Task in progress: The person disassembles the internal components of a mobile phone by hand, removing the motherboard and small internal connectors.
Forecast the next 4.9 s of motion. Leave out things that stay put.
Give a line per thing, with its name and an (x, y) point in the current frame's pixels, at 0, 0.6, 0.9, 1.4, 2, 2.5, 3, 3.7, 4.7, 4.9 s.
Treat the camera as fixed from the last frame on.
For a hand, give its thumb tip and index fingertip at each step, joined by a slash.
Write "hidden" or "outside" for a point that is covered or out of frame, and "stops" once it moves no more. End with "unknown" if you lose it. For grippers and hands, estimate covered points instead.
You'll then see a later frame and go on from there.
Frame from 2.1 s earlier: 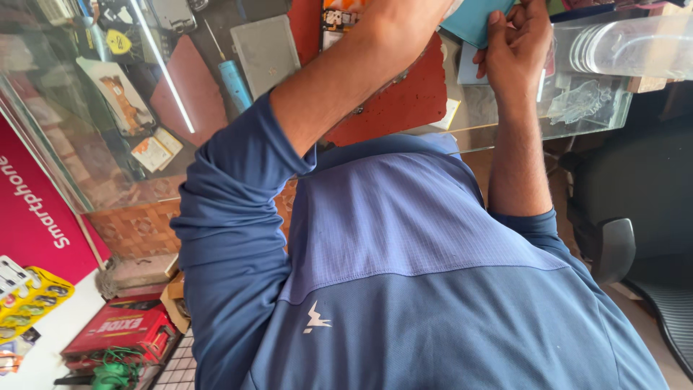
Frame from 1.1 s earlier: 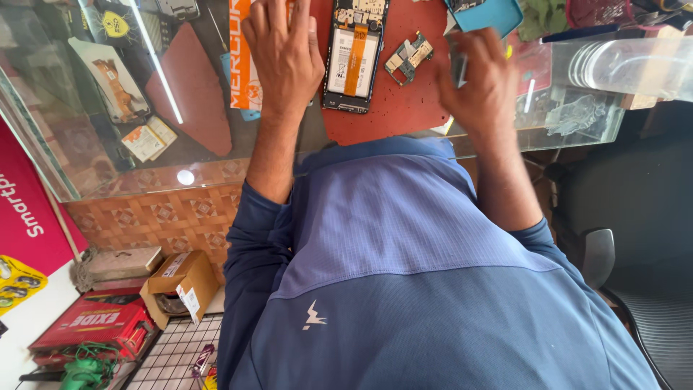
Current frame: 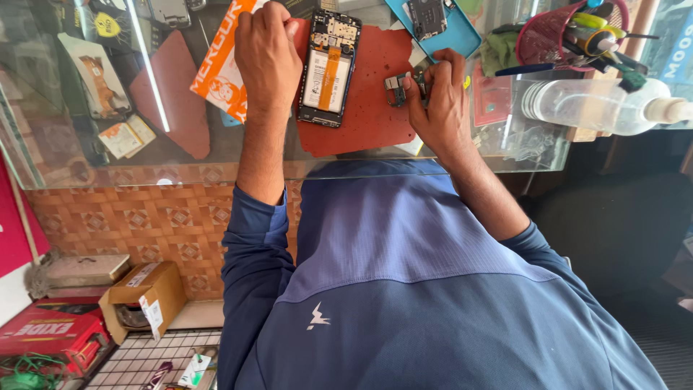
orange and white Mercury packet: (225, 67) (240, 85) (269, 98) stops
teal phone back cover: (439, 26) (439, 26) (439, 26) (451, 77) (464, 61) (471, 75) (461, 82) stops
green phone motherboard: (404, 89) (431, 105) (436, 107) (370, 103) (364, 100) (364, 99) (365, 98) (365, 111) (383, 109) (383, 113)
black plastic motherboard cover: (427, 17) (427, 17) (427, 17) (427, 17) (427, 17) (470, 84) (476, 87) (402, 116) stops
left hand: (295, 22)/(284, 21) (293, 46)/(277, 55) (316, 64)/(305, 62) (373, 112)/(371, 98) (364, 105)/(364, 92) (365, 104)/(365, 91) (362, 105)/(366, 87) (340, 100)/(362, 94) (368, 119)/(360, 79) (369, 118)/(360, 82)
right hand: (407, 79)/(428, 75) (436, 106)/(452, 104) (443, 103)/(458, 109) (460, 76)/(474, 36) (451, 84)/(482, 28) (442, 106)/(486, 59) (470, 111)/(494, 64) (491, 71)/(492, 63) (499, 64)/(502, 67) (487, 61)/(489, 64)

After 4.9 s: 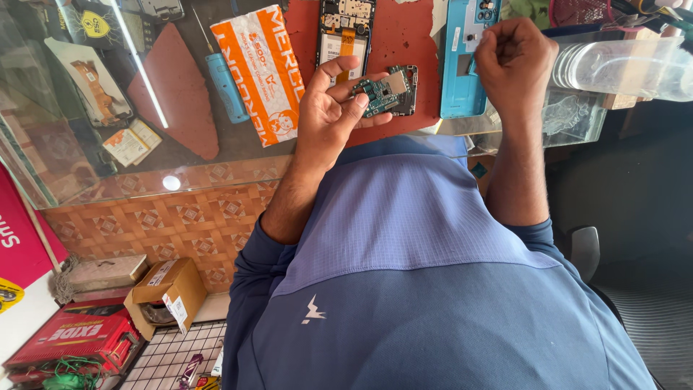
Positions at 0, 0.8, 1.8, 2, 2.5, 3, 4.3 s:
green phone motherboard: (380, 92) (376, 89) (384, 88) (381, 87) (377, 88) (378, 93) (391, 109)
left hand: (366, 98)/(356, 60) (374, 92)/(361, 57) (388, 98)/(378, 68) (387, 97)/(378, 68) (386, 98)/(377, 71) (387, 106)/(378, 79) (394, 117)/(392, 99)
right hand: (486, 34)/(488, 37) (431, 86)/(427, 76) (406, 89)/(412, 81) (403, 90)/(410, 83) (399, 91)/(406, 84) (402, 96)/(413, 89) (406, 105)/(423, 103)

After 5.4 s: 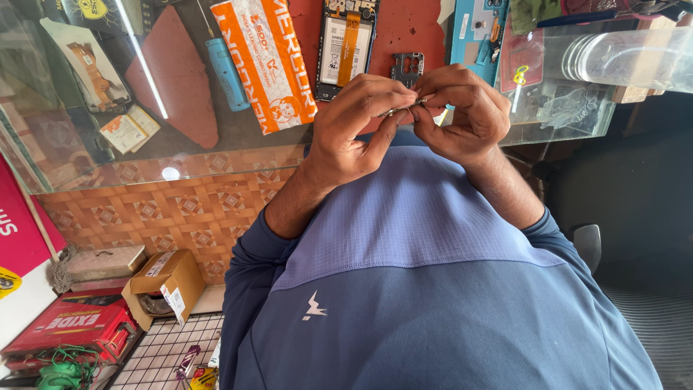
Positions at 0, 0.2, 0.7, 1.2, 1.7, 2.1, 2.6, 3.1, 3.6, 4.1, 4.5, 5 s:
green phone motherboard: (402, 106) (402, 104) (394, 103) (364, 78) (376, 84) (383, 84) (389, 86) (391, 84) (389, 85) (399, 84) (395, 86) (378, 75)
tiny phone connector part: hidden hidden hidden hidden hidden (434, 73) (416, 83) (405, 85) (410, 97) (411, 97) (411, 100) hidden
left hand: (406, 113)/(408, 96) (403, 109)/(406, 94) (395, 111)/(400, 90) (363, 80)/(362, 49) (373, 86)/(372, 61) (373, 83)/(372, 68) (383, 85)/(385, 53) (395, 95)/(391, 41) (402, 95)/(396, 50) (405, 99)/(402, 64) (406, 96)/(405, 72) (393, 88)/(389, 55)
right hand: (411, 101)/(431, 100) (413, 99)/(431, 88) (406, 105)/(417, 86) (509, 33)/(506, 21) (482, 29)/(490, 28) (441, 70)/(435, 63) (425, 88)/(427, 77) (413, 84)/(414, 73) (421, 93)/(441, 64) (424, 89)/(433, 78) (419, 93)/(428, 83) (480, 42)/(478, 35)

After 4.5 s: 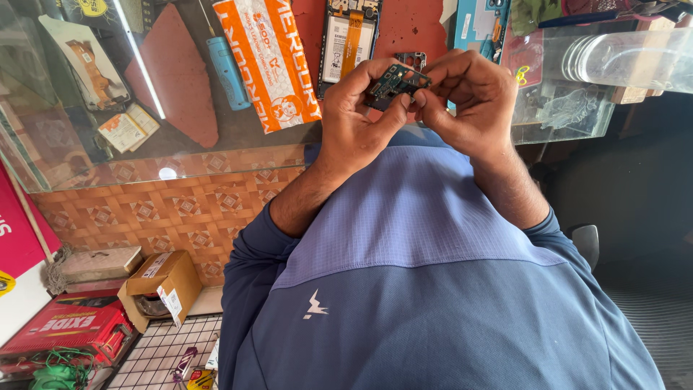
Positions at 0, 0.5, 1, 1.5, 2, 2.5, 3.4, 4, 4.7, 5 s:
green phone motherboard: (397, 85) (379, 73) (377, 74) (378, 77) (389, 80) (395, 81) (396, 81) (396, 83) (396, 86) (389, 89)
left hand: (408, 95)/(407, 70) (394, 86)/(390, 53) (384, 86)/(379, 53) (384, 86)/(381, 53) (390, 89)/(387, 58) (396, 92)/(396, 59) (399, 96)/(395, 68) (400, 96)/(398, 68) (402, 97)/(400, 78) (398, 95)/(393, 79)
right hand: (421, 92)/(430, 82) (481, 41)/(479, 33) (512, 8)/(511, 2) (502, 12)/(507, 5) (428, 85)/(434, 78) (418, 91)/(418, 80) (414, 92)/(421, 66) (417, 89)/(423, 71) (412, 94)/(425, 78) (405, 103)/(414, 79)

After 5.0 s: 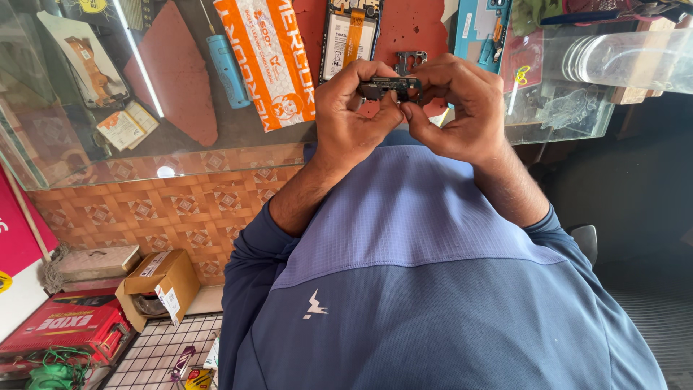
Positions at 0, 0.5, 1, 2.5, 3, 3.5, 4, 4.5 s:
green phone motherboard: (390, 88) (377, 75) (394, 79) (389, 97) (384, 82) (389, 77) stops
small black camera module: hidden hidden hidden hidden (485, 53) (439, 83) (426, 83) (412, 86)
left hand: (398, 94)/(394, 78) (380, 82)/(378, 62) (389, 83)/(386, 65) (393, 88)/(385, 58) (386, 76)/(386, 65) (389, 78)/(379, 54) (398, 83)/(382, 55) (402, 90)/(386, 56)
right hand: (405, 102)/(414, 78) (542, 30)/(538, 26) (504, 51)/(506, 47) (509, 51)/(512, 45) (491, 54)/(489, 47) (436, 88)/(445, 75) (427, 92)/(431, 74) (416, 92)/(420, 82)

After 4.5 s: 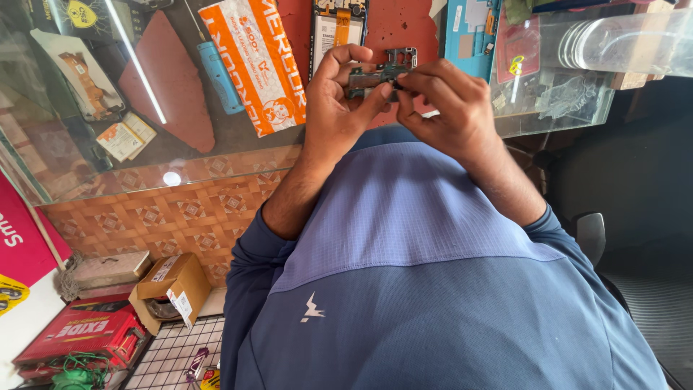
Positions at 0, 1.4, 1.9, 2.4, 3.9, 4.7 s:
green phone motherboard: (377, 79) (370, 89) stops
left hand: (388, 88)/(370, 55) (380, 93)/(380, 70) (383, 96)/(378, 72) (388, 98)/(381, 79) (388, 97)/(381, 77) (387, 95)/(387, 77)

